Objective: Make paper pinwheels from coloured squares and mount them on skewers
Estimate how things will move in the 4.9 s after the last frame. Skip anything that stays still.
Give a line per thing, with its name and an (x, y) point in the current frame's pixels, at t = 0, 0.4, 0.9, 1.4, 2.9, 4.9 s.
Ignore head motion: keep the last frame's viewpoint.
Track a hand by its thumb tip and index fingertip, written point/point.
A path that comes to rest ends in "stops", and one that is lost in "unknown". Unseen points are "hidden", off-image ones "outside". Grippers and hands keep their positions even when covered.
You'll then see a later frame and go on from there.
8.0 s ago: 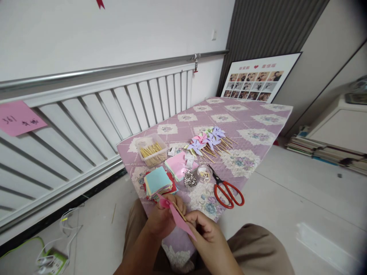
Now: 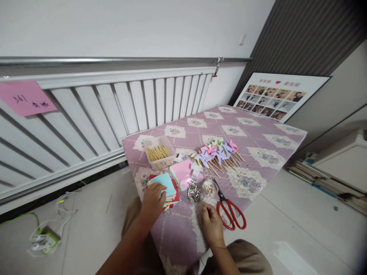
light blue paper square: (162, 185) (164, 186) (164, 186) (164, 186) (154, 177) (170, 187)
left hand: (164, 192)/(168, 191) (162, 198)/(163, 190) (163, 199)/(163, 191) (162, 198)/(163, 191) (152, 184)/(157, 180) (171, 192)/(170, 186)
right hand: (204, 207)/(202, 207) (203, 208)/(201, 207) (202, 208)/(200, 207) (202, 208)/(200, 206) (202, 208)/(201, 207) (227, 215)/(225, 210)

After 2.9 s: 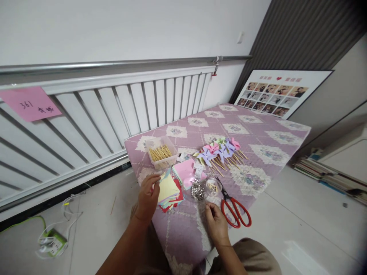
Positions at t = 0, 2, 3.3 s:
light blue paper square: (157, 176) (175, 187) (179, 182)
red-handled scissors: (231, 205) (228, 206) (201, 240)
left hand: (156, 183)/(160, 179) (175, 190)/(173, 184) (178, 185)/(175, 179)
right hand: (206, 205)/(205, 205) (231, 212)/(229, 208) (212, 266)/(191, 233)

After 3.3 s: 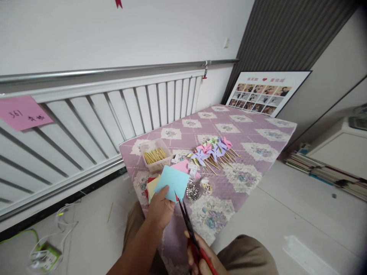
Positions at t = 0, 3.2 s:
red-handled scissors: (194, 238) (212, 229)
right hand: (202, 262)/(184, 232) (211, 240)/(204, 222)

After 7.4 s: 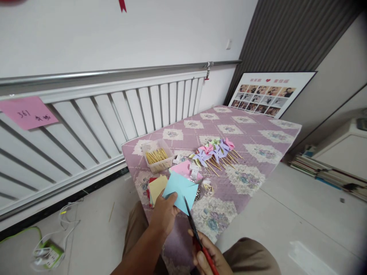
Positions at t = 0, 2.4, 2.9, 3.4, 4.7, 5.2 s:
light blue paper square: (181, 192) (180, 188) (188, 214) (193, 210) (174, 187) (179, 190)
red-handled scissors: (197, 238) hidden (220, 222) (217, 220) hidden hidden
left hand: (179, 192)/(175, 185) (176, 189)/(174, 186) (181, 211)/(184, 206) (181, 208)/(189, 205) (173, 188)/(171, 183) (178, 191)/(176, 192)

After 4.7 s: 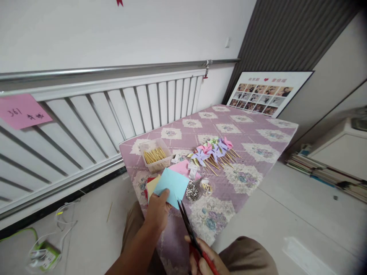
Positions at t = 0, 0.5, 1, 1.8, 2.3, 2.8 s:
light blue paper square: (172, 187) (176, 191) (179, 193) (179, 193) (174, 188) (188, 227)
red-handled scissors: hidden hidden (196, 239) (196, 240) (206, 234) (218, 226)
left hand: (171, 189)/(169, 184) (176, 192)/(174, 192) (179, 193)/(175, 191) (179, 194)/(175, 191) (174, 190)/(172, 189) (175, 215)/(174, 210)

